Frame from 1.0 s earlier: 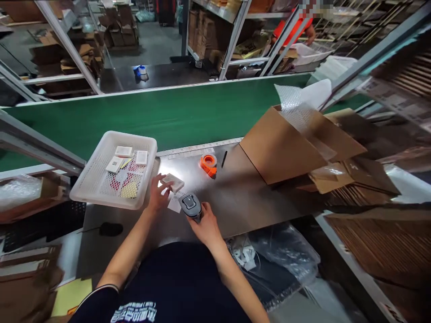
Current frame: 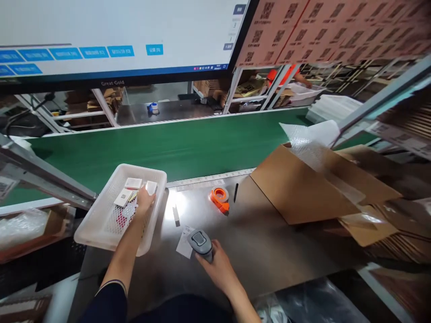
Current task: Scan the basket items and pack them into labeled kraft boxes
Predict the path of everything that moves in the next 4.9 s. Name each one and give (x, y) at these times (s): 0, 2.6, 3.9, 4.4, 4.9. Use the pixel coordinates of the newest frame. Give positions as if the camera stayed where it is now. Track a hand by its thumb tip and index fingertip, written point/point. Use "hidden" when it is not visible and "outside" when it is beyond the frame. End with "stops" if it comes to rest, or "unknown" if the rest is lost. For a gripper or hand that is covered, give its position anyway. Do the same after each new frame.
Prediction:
gray handheld barcode scanner: (201, 243) hidden hidden hidden (216, 270)
small white product box: (151, 188) hidden hidden hidden (199, 227)
small white product box: (123, 197) hidden hidden hidden (187, 279)
small white product box: (133, 183) (133, 183) (133, 183) (137, 187) (140, 191)

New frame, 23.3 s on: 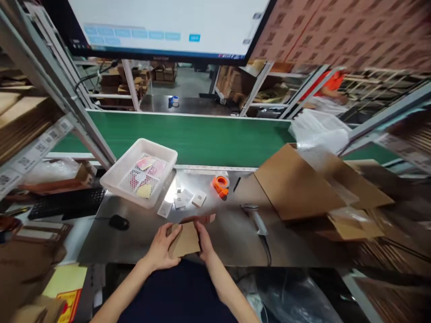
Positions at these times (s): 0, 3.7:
small kraft mailer box: (188, 237) (192, 225)
left hand: (174, 259)/(179, 227) (172, 209)/(165, 213)
right hand: (197, 221)/(183, 230) (189, 211)/(191, 204)

